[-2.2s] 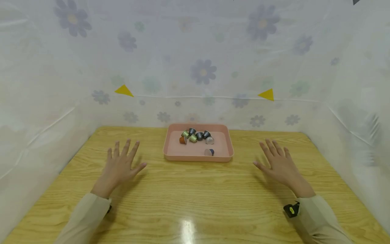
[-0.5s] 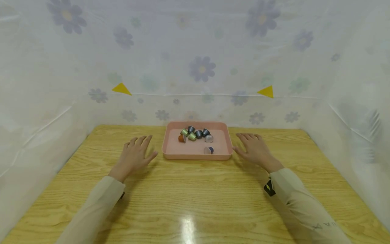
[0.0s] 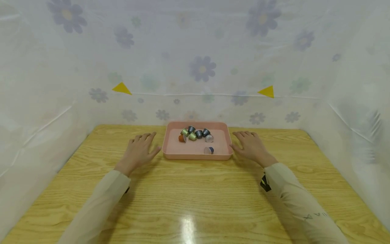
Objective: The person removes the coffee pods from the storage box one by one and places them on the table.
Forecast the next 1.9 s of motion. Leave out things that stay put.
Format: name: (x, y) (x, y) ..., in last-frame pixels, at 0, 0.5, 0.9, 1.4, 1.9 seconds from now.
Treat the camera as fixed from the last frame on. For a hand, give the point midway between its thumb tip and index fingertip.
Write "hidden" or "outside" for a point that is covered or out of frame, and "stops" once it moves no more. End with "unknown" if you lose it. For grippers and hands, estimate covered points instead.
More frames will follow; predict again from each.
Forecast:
left hand: (160, 140) (163, 139) (166, 139) (168, 140) (169, 141)

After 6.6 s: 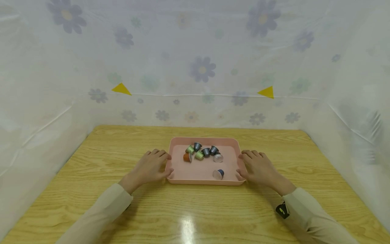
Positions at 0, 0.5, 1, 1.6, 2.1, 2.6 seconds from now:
left hand: (174, 165) (175, 158) (175, 153) stops
right hand: (240, 164) (240, 161) (235, 159) (227, 164) (223, 168) (220, 173)

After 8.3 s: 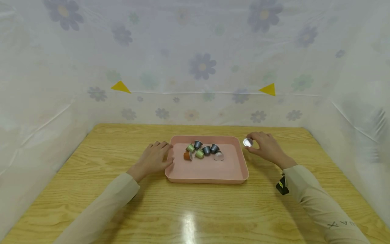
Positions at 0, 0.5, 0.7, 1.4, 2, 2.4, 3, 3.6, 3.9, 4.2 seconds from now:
right hand: (248, 144) (250, 146) (251, 147) (251, 148) (252, 148) (251, 146) (247, 143) (238, 145) (234, 148) (230, 152)

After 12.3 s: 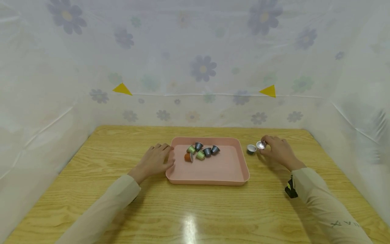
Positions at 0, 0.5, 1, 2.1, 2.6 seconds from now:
right hand: (262, 147) (264, 150) (265, 151) (262, 145) (253, 145)

